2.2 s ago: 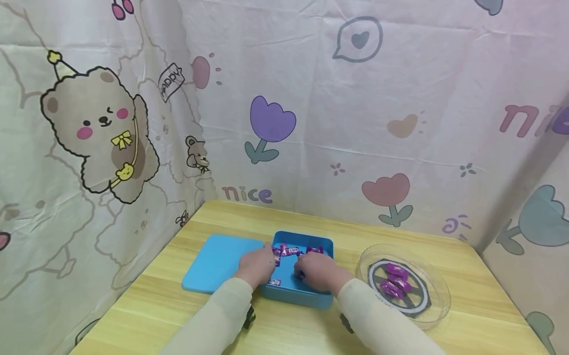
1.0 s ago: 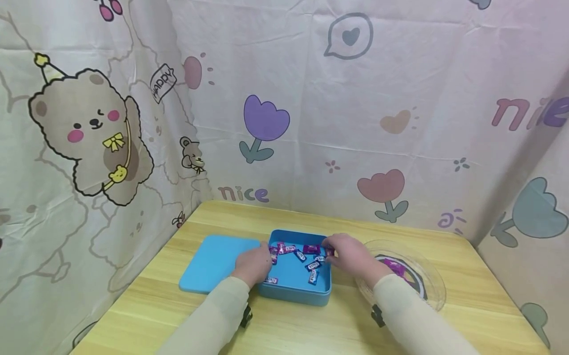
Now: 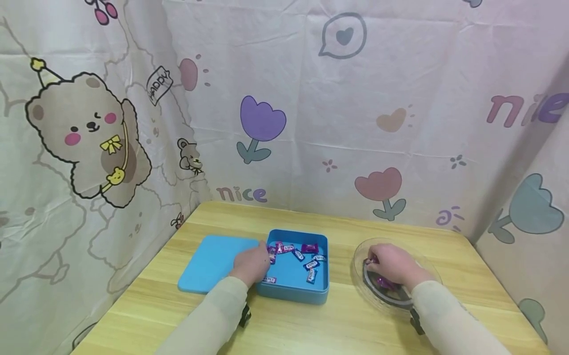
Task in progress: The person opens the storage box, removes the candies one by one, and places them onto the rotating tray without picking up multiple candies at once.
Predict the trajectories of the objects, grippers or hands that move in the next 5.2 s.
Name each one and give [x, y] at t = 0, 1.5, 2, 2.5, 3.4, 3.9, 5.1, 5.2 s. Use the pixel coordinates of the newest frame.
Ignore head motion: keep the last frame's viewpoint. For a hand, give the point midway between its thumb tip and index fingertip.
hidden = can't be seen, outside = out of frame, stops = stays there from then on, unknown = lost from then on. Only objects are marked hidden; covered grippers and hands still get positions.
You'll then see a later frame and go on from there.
purple wrapped candy: [370, 261] hidden hidden hidden [382, 261] stops
right hand: [365, 268] [342, 255] [314, 246] [288, 243] [268, 258] stops

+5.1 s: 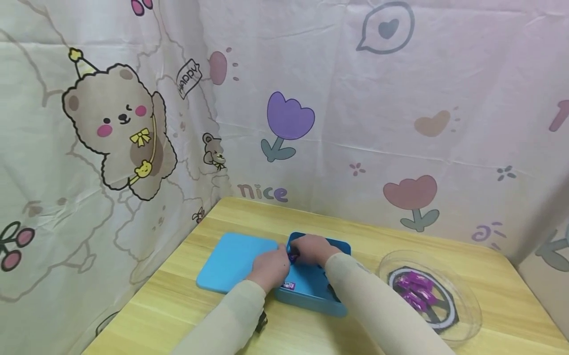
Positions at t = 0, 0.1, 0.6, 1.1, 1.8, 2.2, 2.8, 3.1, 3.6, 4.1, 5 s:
purple wrapped candy: [293, 255] [294, 254] [295, 246] [307, 240] [355, 244] [386, 255] [410, 265] [406, 269] stops
right hand: [288, 261] [287, 261] [288, 250] [301, 245] [350, 251] [383, 263] [407, 273] [405, 275] [395, 269] [361, 267] [326, 288]

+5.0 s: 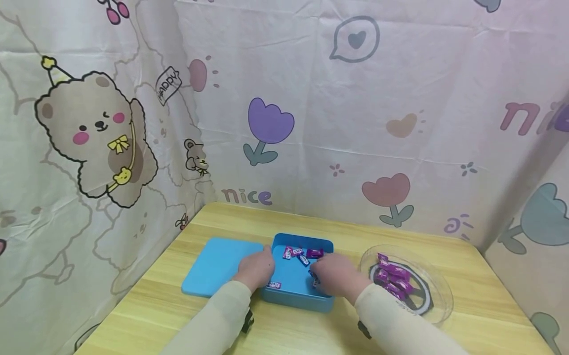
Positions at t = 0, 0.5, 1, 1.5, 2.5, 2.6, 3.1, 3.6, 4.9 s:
purple and white wrapped candy: [316, 282] [313, 282] [309, 279] [341, 253] [388, 277] [389, 278] hidden hidden [390, 279]
right hand: [310, 285] [307, 285] [304, 282] [335, 258] [388, 282] [389, 282] [371, 272] [335, 264] [303, 265]

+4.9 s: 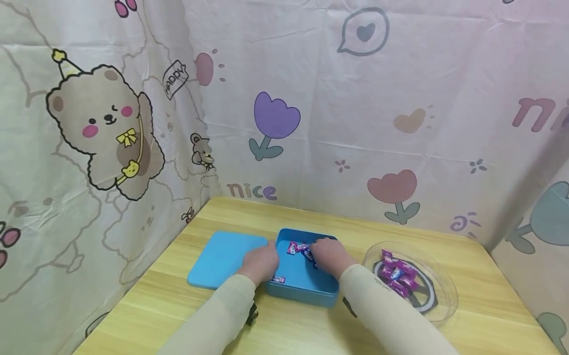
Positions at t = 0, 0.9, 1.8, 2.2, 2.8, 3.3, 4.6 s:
purple wrapped candy: [316, 248] [327, 248] [383, 273] [387, 287] [389, 293] stops
right hand: [309, 259] [320, 252] [377, 280] [384, 294] [373, 277] [338, 263] [308, 271]

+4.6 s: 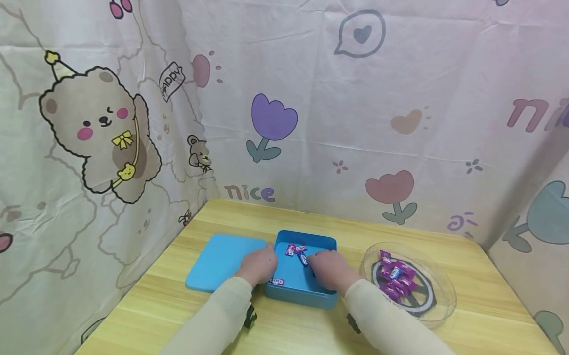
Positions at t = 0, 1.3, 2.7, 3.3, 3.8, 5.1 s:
purple and white wrapped candy: [314, 271] [364, 262] hidden hidden hidden hidden
blue and white wrapped candy: [327, 262] [327, 262] [327, 262] [327, 262] hidden [341, 256]
right hand: [306, 273] [361, 267] [344, 262] [318, 262] [315, 264] [339, 260]

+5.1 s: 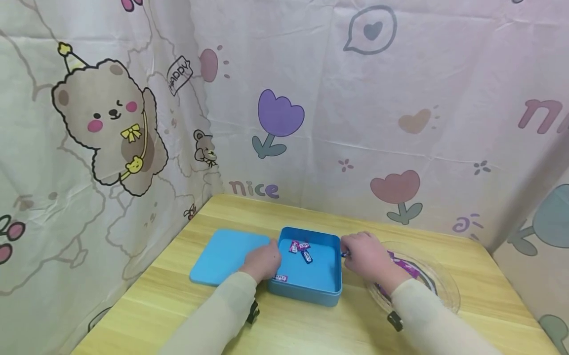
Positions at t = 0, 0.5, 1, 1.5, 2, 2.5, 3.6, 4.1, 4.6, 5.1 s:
blue and white wrapped candy: [345, 254] [378, 262] [381, 266] hidden hidden hidden [375, 271] stops
pink and white wrapped candy: [304, 246] [304, 246] [304, 246] [304, 246] [304, 246] [304, 246] hidden [295, 240] [320, 238] [365, 243]
right hand: [343, 258] [375, 267] [375, 273] [362, 262] [325, 259] [299, 254] [293, 250] [291, 250] [316, 247] [360, 253]

